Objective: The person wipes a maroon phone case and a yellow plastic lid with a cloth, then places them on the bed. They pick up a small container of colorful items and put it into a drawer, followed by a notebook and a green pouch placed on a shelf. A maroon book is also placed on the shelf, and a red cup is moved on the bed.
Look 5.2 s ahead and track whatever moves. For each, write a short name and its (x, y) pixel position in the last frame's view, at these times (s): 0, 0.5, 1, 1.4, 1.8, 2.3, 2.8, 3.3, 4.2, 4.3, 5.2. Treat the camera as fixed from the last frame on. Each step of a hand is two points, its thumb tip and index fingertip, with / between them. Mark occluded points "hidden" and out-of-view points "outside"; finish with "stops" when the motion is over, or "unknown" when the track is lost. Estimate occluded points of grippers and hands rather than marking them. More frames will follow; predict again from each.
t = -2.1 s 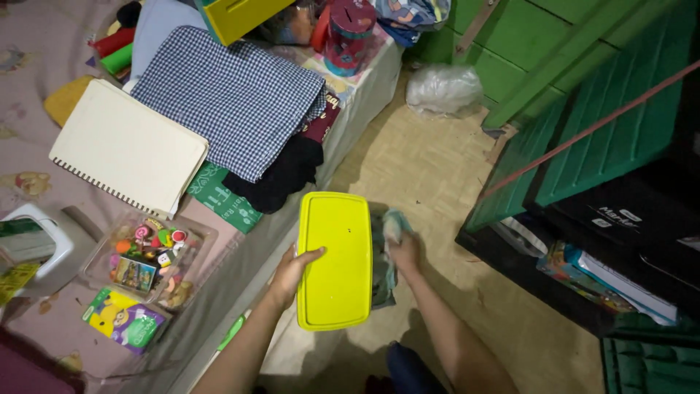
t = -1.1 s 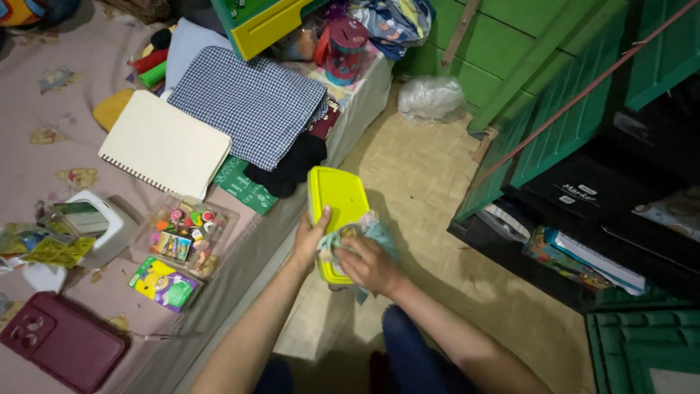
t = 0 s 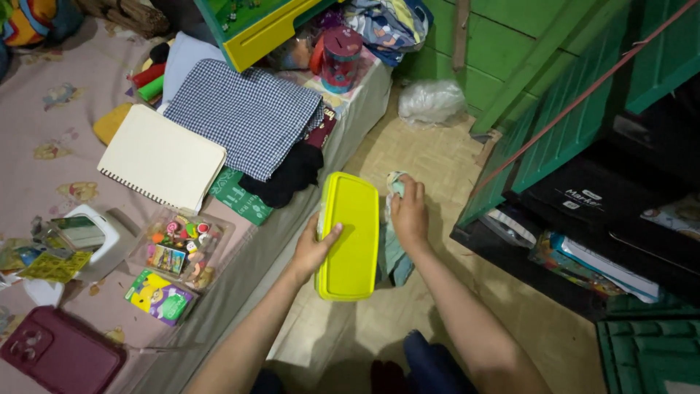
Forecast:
plastic box with yellow lid: (349, 236) (340, 221) (345, 231) (346, 234) (352, 239) (346, 239) (348, 233) (344, 216) (314, 200) (312, 199) (342, 217)
light blue patterned cloth: (396, 232) (361, 247) (386, 243) (389, 221) (361, 196) (381, 230) (386, 239) (379, 244) (367, 268) (366, 266) (361, 242)
left hand: (342, 223)/(323, 211) (332, 210)/(313, 204) (336, 232)/(324, 207) (336, 232)/(326, 208) (345, 237)/(336, 215) (337, 236)/(327, 210) (340, 238)/(325, 206) (334, 221)/(312, 195) (312, 205)/(281, 183) (310, 205)/(280, 183) (334, 208)/(318, 197)
right hand: (397, 198)/(401, 179) (341, 248)/(343, 230) (377, 211)/(379, 196) (382, 197)/(388, 190) (354, 200)/(349, 194) (371, 200)/(367, 195) (386, 201)/(386, 199) (370, 209)/(367, 202) (350, 245)/(344, 245) (344, 247)/(339, 248) (353, 193)/(350, 180)

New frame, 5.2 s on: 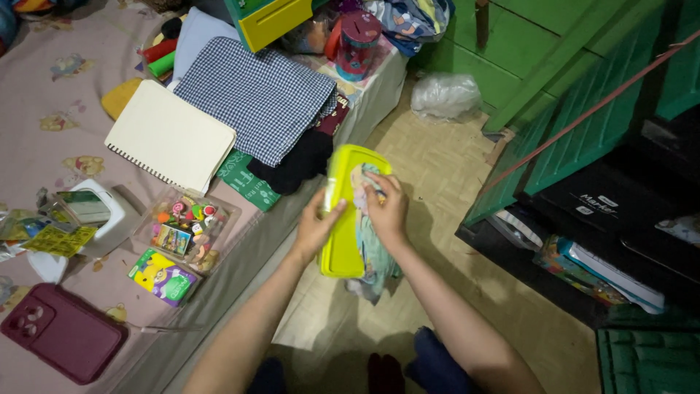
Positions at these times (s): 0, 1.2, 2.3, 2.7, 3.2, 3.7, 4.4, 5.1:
plastic box with yellow lid: (352, 211) (332, 201) (331, 202) (331, 216) (323, 228) (271, 194) (231, 153) outside
light blue patterned cloth: (372, 239) (368, 266) (371, 271) (383, 261) (369, 277) stops
left hand: (345, 202)/(329, 189) (308, 181)/(301, 180) (307, 181)/(300, 182) (314, 193)/(306, 190) (288, 208)/(295, 208) (210, 189)/(224, 185) (171, 191)/(179, 190) outside
right hand: (366, 188)/(364, 175) (335, 259)/(326, 255) (356, 252)/(352, 250) (403, 231)/(400, 223) (352, 238)/(352, 227) (309, 220)/(308, 209) (264, 170)/(278, 158) (24, 337)/(49, 302)

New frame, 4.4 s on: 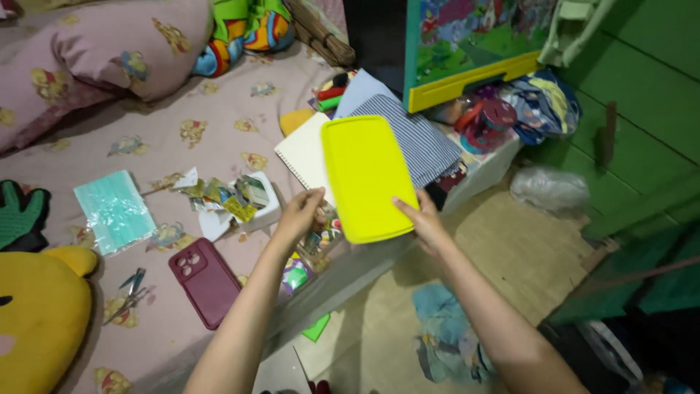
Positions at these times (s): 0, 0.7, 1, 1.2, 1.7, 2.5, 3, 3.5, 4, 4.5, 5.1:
plastic box with yellow lid: (369, 178) (169, 246) (131, 278) (119, 294) (119, 312) (178, 285) (183, 280) (181, 278) (187, 265) stops
maroon phone case: (206, 282) (206, 282) (206, 282) (206, 282) (206, 282) (209, 218) (171, 261) (170, 279) (179, 267) stops
clear container of colorful items: (320, 232) (320, 232) (320, 232) (320, 232) (320, 232) (320, 232) (320, 232) (320, 232) (320, 232) (314, 220) (331, 204)
left hand: (323, 192)/(322, 193) (133, 266)/(137, 260) (85, 301)/(89, 295) (75, 315)/(78, 311) (77, 327)/(77, 328) (142, 297)/(149, 301) (109, 276)/(116, 282) (165, 285)/(129, 286) (220, 252)/(185, 229) (323, 246)/(281, 201) (337, 236)/(296, 185)
right hand: (395, 198)/(403, 193) (212, 256)/(223, 240) (216, 294)/(236, 270) (220, 300)/(239, 280) (227, 288)/(235, 283) (234, 234)/(245, 223) (197, 268)/(209, 258) (203, 290)/(206, 274) (297, 215)/(296, 200) (341, 215)/(340, 210) (358, 207)/(354, 202)

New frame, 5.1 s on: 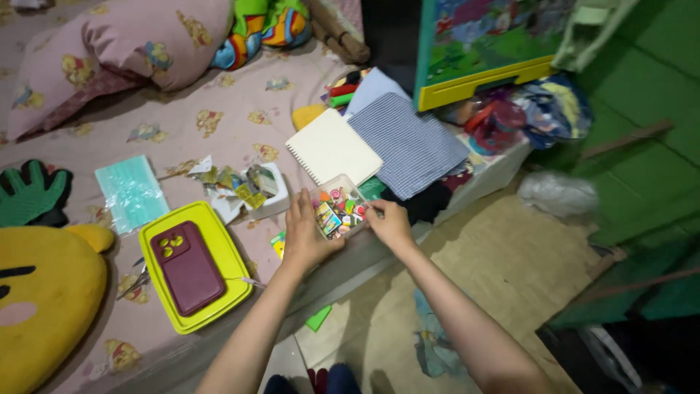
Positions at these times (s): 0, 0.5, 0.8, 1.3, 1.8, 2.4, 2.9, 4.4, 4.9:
clear container of colorful items: (339, 209) (440, 220) (483, 231) (553, 269) (608, 308) (673, 381) outside (614, 388) (613, 380)
left hand: (343, 242)/(304, 190) (432, 258)/(408, 186) (476, 272)/(460, 193) (530, 280)/(504, 252) (581, 310)/(560, 281) (632, 371)/(609, 339) outside/(598, 381) (592, 379)/(583, 360) (586, 381)/(592, 353)
right hand: (366, 213)/(362, 208) (472, 214)/(463, 209) (519, 233)/(505, 226) (599, 286)/(584, 275) (663, 334)/(644, 319) outside outside outside outside

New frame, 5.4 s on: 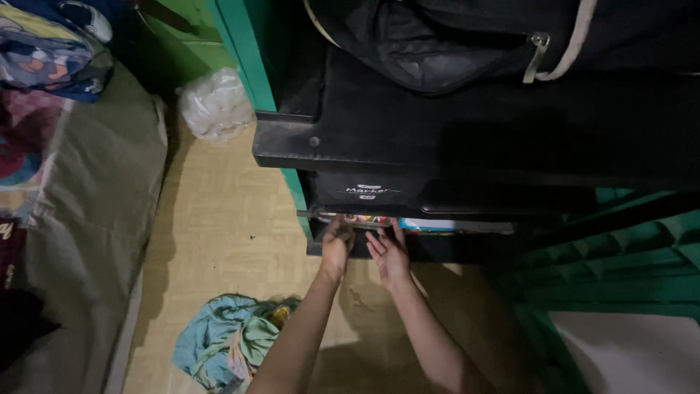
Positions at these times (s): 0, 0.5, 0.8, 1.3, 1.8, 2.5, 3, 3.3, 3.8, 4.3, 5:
clear container of colorful items: (364, 220) (364, 217) (361, 221) (352, 233) stops
left hand: (349, 235)/(344, 213) (355, 238)/(356, 225) (355, 230)/(353, 219) (350, 237)/(348, 222) (344, 254)/(334, 237) (302, 270)/(298, 252) (173, 340)/(171, 297) outside outside outside outside
right hand: (383, 236)/(394, 218) (380, 233)/(392, 218) (376, 232)/(387, 218) (377, 243)/(385, 230) (382, 252)/(384, 236) (367, 271)/(364, 250) (334, 291)/(324, 267) (300, 285)/(290, 260) (214, 313)/(201, 287) (95, 346)/(97, 326) outside

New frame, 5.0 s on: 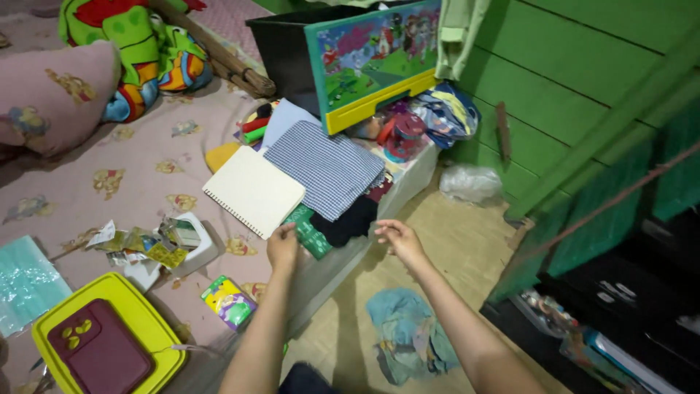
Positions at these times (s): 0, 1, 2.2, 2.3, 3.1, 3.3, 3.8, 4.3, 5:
white spiral notebook: (254, 192) (259, 197) (81, 325) (87, 337) (88, 349) (82, 345) stops
small white card: hidden hidden (255, 201) (255, 201) (255, 201) (255, 201) (255, 201) (255, 201) (288, 243)
left hand: (293, 232)/(292, 225) (252, 221)/(242, 222) (8, 363)/outside (19, 372)/outside (66, 337)/(18, 326) (147, 282)/(142, 263) (251, 237)/(244, 222) (237, 223)/(238, 214) (238, 235)/(245, 236)
right hand: (384, 230)/(379, 223) (293, 205)/(302, 183) (143, 339)/(143, 307) (149, 351)/(147, 317) (191, 321)/(176, 312) (241, 264)/(229, 259) (281, 232)/(273, 209) (281, 241)/(277, 214) (286, 233)/(270, 223)

